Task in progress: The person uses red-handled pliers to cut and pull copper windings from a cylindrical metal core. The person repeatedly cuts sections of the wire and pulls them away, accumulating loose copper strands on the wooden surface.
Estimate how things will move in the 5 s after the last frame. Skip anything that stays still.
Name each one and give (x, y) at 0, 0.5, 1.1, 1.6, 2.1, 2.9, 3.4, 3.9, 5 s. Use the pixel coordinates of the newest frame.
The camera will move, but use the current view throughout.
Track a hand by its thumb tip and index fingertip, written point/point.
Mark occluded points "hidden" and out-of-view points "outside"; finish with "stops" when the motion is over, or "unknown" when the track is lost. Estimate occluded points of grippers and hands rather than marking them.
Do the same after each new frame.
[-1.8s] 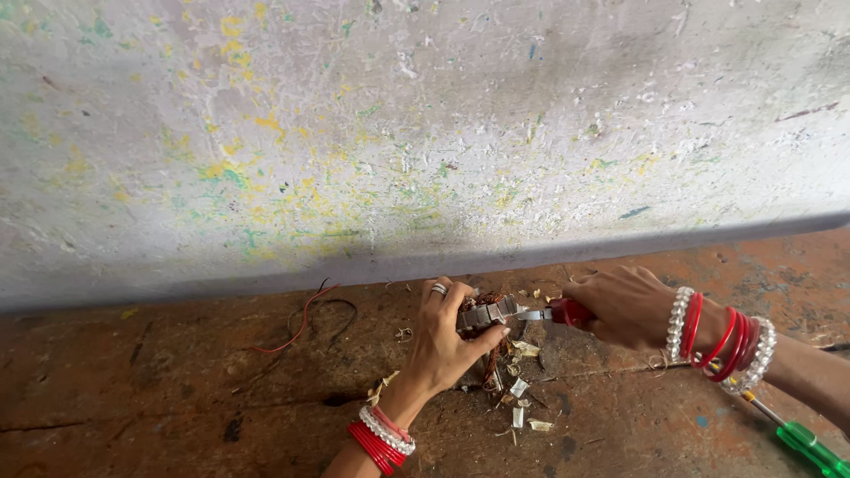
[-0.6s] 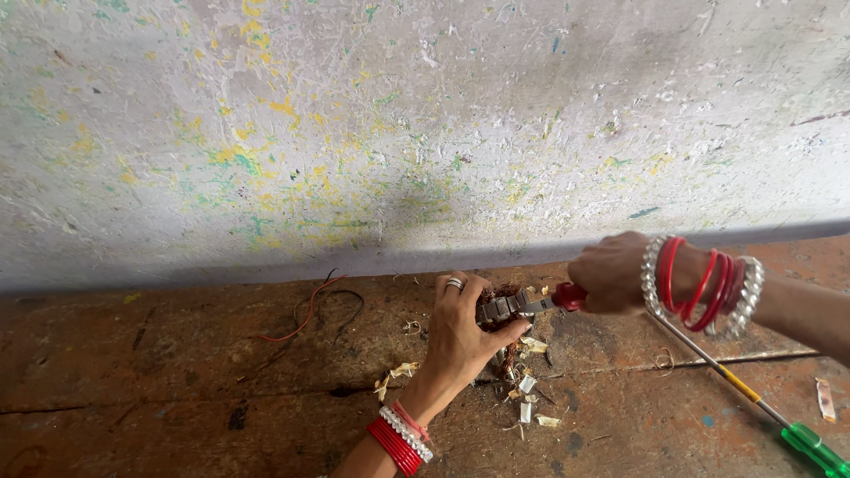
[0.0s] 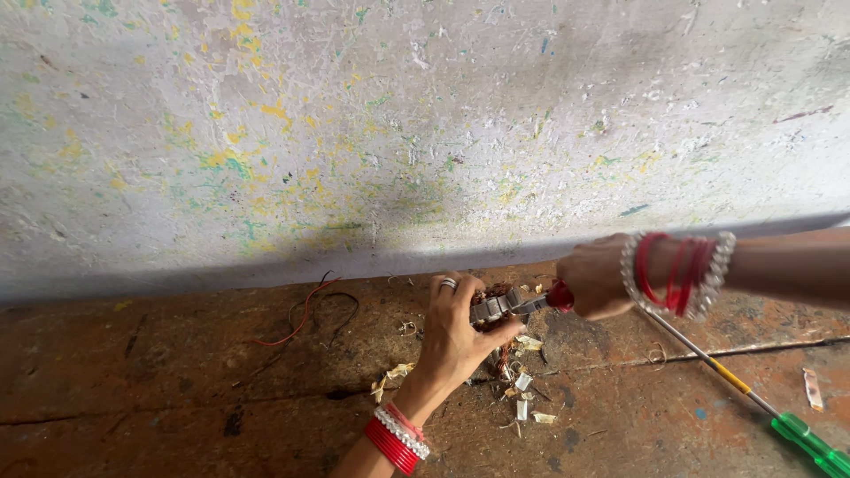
red-handled pliers: (559, 296) (549, 283) (567, 300) (570, 323) (570, 319) (607, 346) (617, 297) (595, 296) (587, 306)
metal motor core with copper windings and shaft: (491, 308) (491, 311) (493, 313) (506, 316) (506, 309) (510, 314) (499, 312) stops
left hand: (526, 329)/(486, 288) (516, 339)/(486, 292) (514, 339)/(488, 291) (519, 343)/(493, 274) (518, 321)/(501, 284) (540, 345)/(511, 277) (491, 295)/(496, 289) (494, 295)/(500, 293) (516, 329)/(501, 333)
right hand: (599, 299)/(593, 305) (548, 269)/(549, 252) (575, 299)/(563, 277) (589, 327)/(580, 322) (600, 330)/(603, 326) (626, 363)/(621, 330) (599, 312)/(591, 301) (597, 314)/(592, 311) (593, 331)/(590, 279)

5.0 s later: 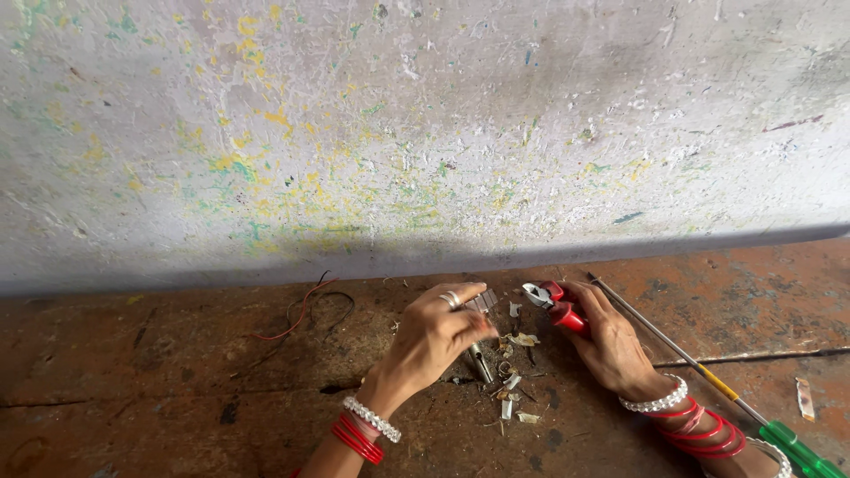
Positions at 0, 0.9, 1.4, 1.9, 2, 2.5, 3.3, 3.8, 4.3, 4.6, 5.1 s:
red-handled pliers: (563, 307) (532, 309) (518, 313) (525, 314) (529, 313) (531, 313) (521, 309) (536, 314) (547, 308) (538, 310) (533, 311)
left hand: (489, 329)/(477, 332) (489, 343)/(477, 274) (486, 340)/(473, 274) (484, 334)/(471, 287) (487, 335)/(474, 288) (486, 340)/(476, 290) (487, 310)/(481, 314) (504, 338)/(468, 269) (496, 336)/(476, 297) (491, 340)/(473, 290) (492, 333)/(482, 291)
right hand: (569, 332)/(566, 280) (563, 318)/(544, 263) (540, 302)/(530, 269) (565, 322)/(528, 300) (569, 326)/(524, 304) (537, 331)/(519, 309) (525, 315)/(532, 261) (564, 319)/(542, 298) (566, 340)/(539, 331) (544, 321)/(534, 292) (552, 332)/(556, 264)

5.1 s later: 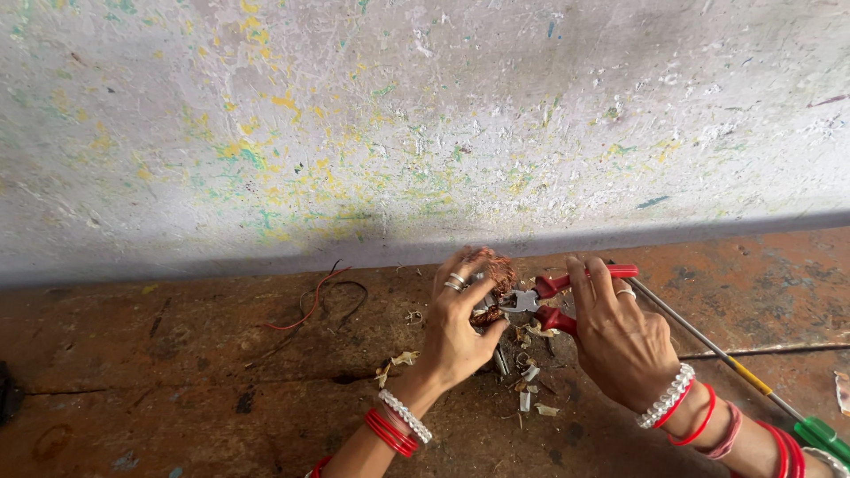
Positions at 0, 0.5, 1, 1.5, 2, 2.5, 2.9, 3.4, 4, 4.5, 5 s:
red-handled pliers: (552, 303) (550, 299) (547, 305) (550, 293) (586, 209) (594, 326) (588, 348) (567, 293) (566, 312) (568, 312) (572, 309)
clump of copper wire strands: (497, 268) (501, 286) (504, 287) (483, 260) (528, 163) (551, 309) (542, 345) hidden hidden (390, 315) (390, 315)
left hand: (509, 324)/(499, 281) (504, 303)/(505, 311) (506, 324)/(494, 269) (507, 311)/(486, 286) (507, 314)/(487, 282) (520, 340)/(503, 264) (529, 333)/(545, 312) (408, 279)/(416, 271) (455, 305)/(430, 247) (515, 305)/(505, 302) (476, 325)/(465, 333)
right hand: (572, 324)/(578, 254) (560, 321)/(577, 249) (568, 308)/(563, 280) (592, 325)/(542, 304) (596, 256)/(586, 244) (606, 350)/(573, 311) (606, 347)/(583, 316) (585, 309)/(560, 253) (592, 336)/(555, 275) (593, 339)/(557, 271) (592, 331)/(561, 273)

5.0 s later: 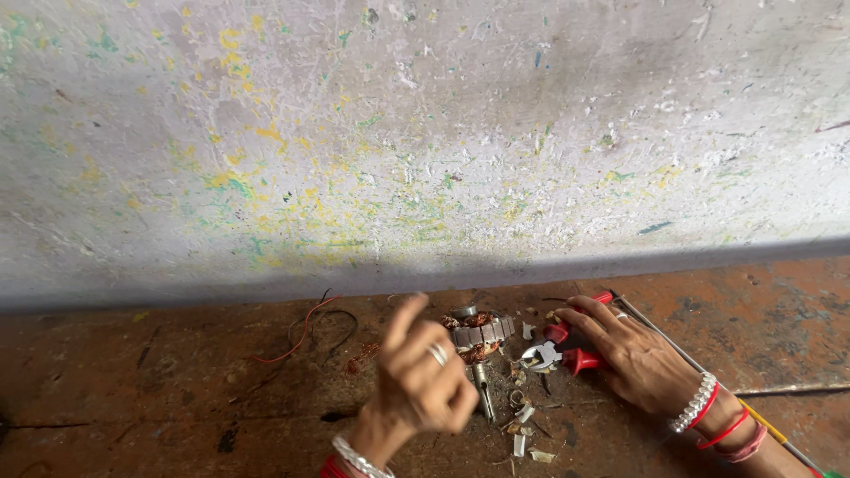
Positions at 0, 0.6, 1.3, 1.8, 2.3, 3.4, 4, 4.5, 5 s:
red-handled pliers: (568, 347) (570, 341) (572, 337) (569, 335) (559, 357) (571, 340) (580, 325) (574, 330) (570, 336)
metal motor core with copper windings and shaft: (475, 333) (475, 333) (492, 334) (464, 319) (472, 349) (477, 355) (495, 363) (490, 355) (491, 353)
left hand: (463, 368)/(451, 376) (472, 384)/(453, 289) (488, 357)/(481, 307) (464, 341)/(460, 306) (457, 364)/(466, 332) (473, 360)/(476, 330) (520, 400)/(486, 319) (482, 337)/(478, 342) (486, 324)/(475, 319)
right hand: (590, 370)/(556, 308) (585, 370)/(557, 299) (611, 364)/(564, 287) (592, 366)/(560, 300) (579, 381)/(546, 310) (590, 357)/(567, 291) (593, 358)/(582, 281) (607, 362)/(573, 287) (605, 367)/(573, 296)

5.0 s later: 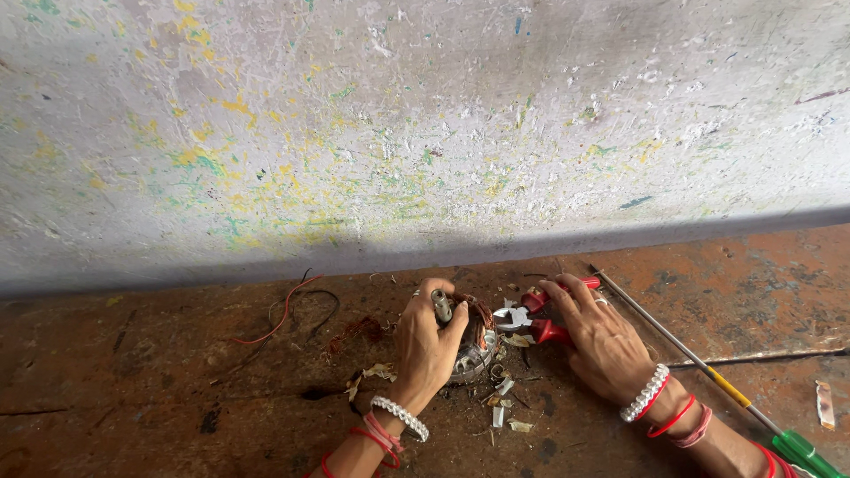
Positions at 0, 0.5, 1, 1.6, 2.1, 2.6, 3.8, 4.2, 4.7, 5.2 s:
red-handled pliers: (543, 316) (539, 323) (535, 330) (532, 372) (522, 400) (511, 403) (531, 336) (514, 330) (513, 328) (519, 342)
metal motor core with copper windings and shaft: (465, 336) (462, 335) (460, 335) (460, 335) (455, 342) (449, 332) (439, 324) (434, 321) (430, 318) (437, 324)
left hand: (460, 307)/(450, 302) (455, 310)/(459, 293) (451, 314)/(459, 294) (457, 300)/(462, 296) (460, 314)/(464, 312) (451, 300)/(453, 300) (430, 295)/(428, 283) (429, 294)/(428, 283) (433, 295)/(430, 286) (431, 294)/(437, 288)
right hand: (577, 346)/(546, 277) (576, 350)/(533, 282) (561, 335)/(537, 291) (565, 399)/(542, 377) (557, 454)/(525, 423) (541, 442)/(496, 432) (541, 367)/(539, 298) (542, 346)/(533, 288) (529, 338)/(536, 302) (528, 355)/(531, 330)

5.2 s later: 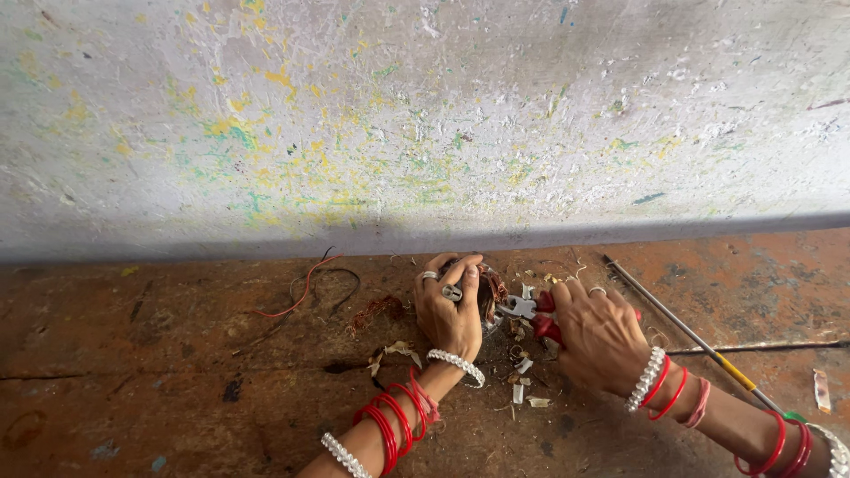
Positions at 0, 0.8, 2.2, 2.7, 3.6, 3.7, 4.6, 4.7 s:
red-handled pliers: (549, 316) (550, 359) (568, 306) (555, 301) (548, 305) (550, 313) (558, 345) (553, 344)
left hand: (474, 266)/(475, 262) (475, 265)/(486, 270) (466, 261)/(473, 260) (473, 262)/(478, 261) (469, 262)/(476, 261) (470, 262)/(477, 263) (486, 260)/(492, 262) (481, 255)/(485, 258)
right hand: (557, 328)/(560, 305) (573, 407)/(542, 370) (586, 325)/(573, 297) (576, 323)/(576, 267) (567, 323)/(556, 284) (570, 334)/(552, 294) (586, 388)/(541, 366) (584, 380)/(540, 363)

